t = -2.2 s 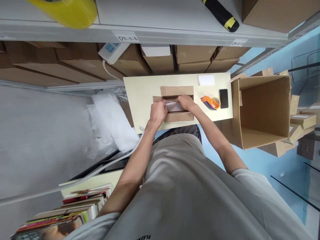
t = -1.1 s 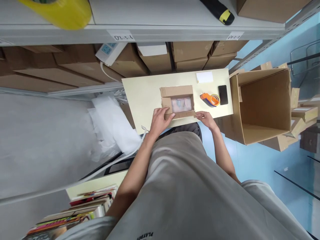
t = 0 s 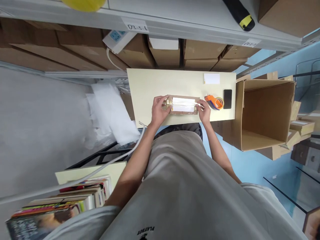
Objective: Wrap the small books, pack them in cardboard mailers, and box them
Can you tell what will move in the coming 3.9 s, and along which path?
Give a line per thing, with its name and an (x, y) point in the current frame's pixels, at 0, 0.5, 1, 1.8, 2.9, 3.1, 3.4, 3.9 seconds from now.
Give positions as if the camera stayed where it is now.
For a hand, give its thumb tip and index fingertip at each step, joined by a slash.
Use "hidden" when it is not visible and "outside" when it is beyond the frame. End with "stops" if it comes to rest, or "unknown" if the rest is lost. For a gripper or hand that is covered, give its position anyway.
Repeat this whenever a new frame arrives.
orange and blue tape dispenser: (214, 102) (214, 102) (215, 102) (215, 99) (180, 116) (181, 118) (184, 119) (196, 108)
left hand: (171, 106)/(170, 97) (168, 102)/(167, 101) (168, 101)/(166, 99) (191, 108)/(193, 106) (165, 114)/(170, 112) (172, 116)/(170, 114) (174, 112)/(170, 113) (160, 102)/(159, 105)
right hand: (197, 103)/(195, 102) (198, 104)/(200, 99) (205, 102)/(206, 96) (211, 103)/(213, 101) (178, 129)/(182, 122) (181, 129)/(185, 123) (181, 126)/(186, 123) (190, 111)/(203, 112)

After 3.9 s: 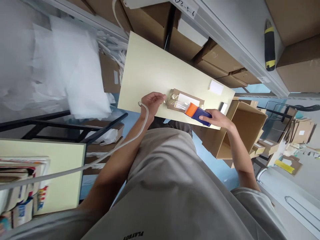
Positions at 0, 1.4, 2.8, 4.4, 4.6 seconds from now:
small cardboard mailer box: (185, 102) (185, 102) (185, 102) (175, 104) (174, 104)
orange and blue tape dispenser: (198, 114) (203, 114) (203, 107) (205, 111) (205, 111)
left hand: (166, 95)/(163, 97) (174, 99)/(171, 100) (151, 93)/(148, 93) (161, 97)/(152, 92) (154, 93)/(152, 91)
right hand: (197, 117)/(205, 121) (200, 118)/(206, 118) (197, 109)/(199, 107) (179, 104)/(188, 101) unknown

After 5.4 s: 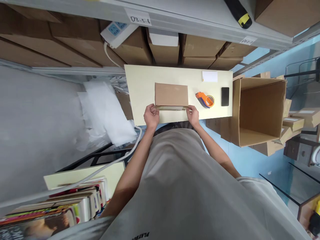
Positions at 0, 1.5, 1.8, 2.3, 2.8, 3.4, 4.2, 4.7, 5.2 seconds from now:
small cardboard mailer box: (171, 96) (165, 88) stops
orange and blue tape dispenser: (205, 100) (204, 97) (204, 100) (211, 106) (211, 112) (214, 114) (219, 119) (212, 120) (205, 103)
left hand: (157, 110)/(154, 104) (184, 106)/(177, 101) (199, 111)/(195, 109) (209, 116)/(206, 114) (207, 112)/(202, 109) (211, 117)/(207, 117) (216, 128)/(214, 126) (202, 123)/(201, 124) (182, 107)/(181, 108)
right hand: (188, 109)/(186, 106) (202, 103)/(203, 100) (204, 104)/(201, 103) (209, 111)/(202, 112) (211, 118)/(207, 114) (215, 122)/(212, 119) (220, 125)/(217, 123) (215, 125)/(215, 122) (205, 108)/(208, 105)

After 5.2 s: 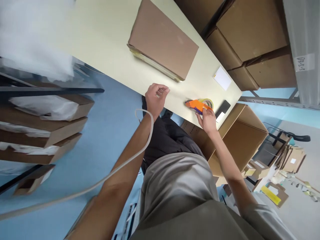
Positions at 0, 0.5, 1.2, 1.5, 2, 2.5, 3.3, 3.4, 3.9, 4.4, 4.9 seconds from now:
small cardboard mailer box: (163, 41) (163, 41) (160, 34) (161, 44) (157, 49) (162, 51) (157, 52) (158, 52) (161, 54) (161, 53) (168, 59)
orange and blue tape dispenser: (199, 107) (198, 96) (195, 98) (182, 101) (209, 99) (199, 70) (169, 90) (169, 90) (198, 95) (187, 92) (195, 103)
left hand: (169, 89)/(167, 90) (166, 73)/(164, 77) (184, 66)/(171, 59) (166, 65)/(157, 58) (163, 68)/(156, 66) (165, 71)/(158, 65) (179, 67)/(172, 37) (178, 66)/(173, 35) (175, 71)/(179, 42) (177, 77)/(181, 53) (178, 88)/(184, 73)
right hand: (195, 113)/(199, 112) (194, 102)/(198, 100) (189, 105)/(190, 104) (181, 108)/(176, 106) (203, 101)/(200, 101) (194, 70)/(190, 77) (163, 95)/(157, 95) (164, 97)/(158, 96) (192, 103)/(192, 98) (185, 99)/(181, 97) (195, 108)/(191, 101)

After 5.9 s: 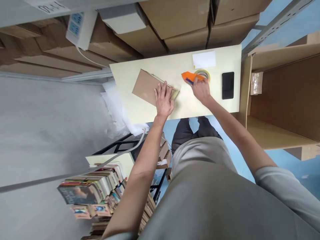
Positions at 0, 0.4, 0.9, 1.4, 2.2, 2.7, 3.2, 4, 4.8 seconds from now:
small cardboard mailer box: (154, 89) (154, 90) (156, 90) (158, 92) (168, 95) (167, 96) (167, 96) (167, 97) (161, 86)
orange and blue tape dispenser: (195, 78) (200, 84) stops
left hand: (175, 100)/(173, 87) (176, 100)/(173, 86) (173, 102)/(172, 88) (156, 83)/(150, 69) (152, 96)/(154, 98) (150, 95)/(151, 101) (149, 94)/(153, 95) (144, 88)/(146, 85) (134, 89)/(148, 96)
right hand: (191, 80)/(195, 81) (197, 91)/(200, 86) (181, 97)/(178, 90) (182, 92)/(180, 94) (176, 91)/(182, 92) unknown

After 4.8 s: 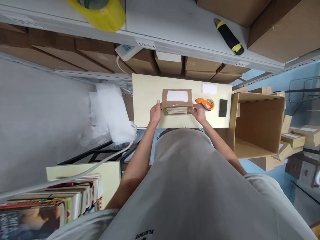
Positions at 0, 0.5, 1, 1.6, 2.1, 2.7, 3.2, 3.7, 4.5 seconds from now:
orange and blue tape dispenser: (205, 104) (204, 103) (204, 101) (180, 25) (168, 13) (141, 26) (141, 26) (141, 26) hidden
white shipping label: (210, 88) (210, 88) (210, 88) (210, 88) (210, 88) (205, 90) (206, 90) (211, 88) (217, 91)
left hand: (159, 99)/(165, 106) (166, 104)/(165, 98) (197, 109)/(198, 107) (191, 55)/(186, 48) (190, 86)/(186, 77) (197, 94)/(197, 91) (200, 91)/(199, 91) (211, 92)/(212, 88) (210, 92)/(213, 88)
right hand: (188, 110)/(189, 107) (202, 111)/(204, 106) (203, 106)/(204, 106) (190, 43)/(190, 22) (196, 27)/(192, 14) (212, 92)/(212, 92) (212, 92)/(211, 92) (212, 84)/(211, 85) (225, 89)/(223, 92)

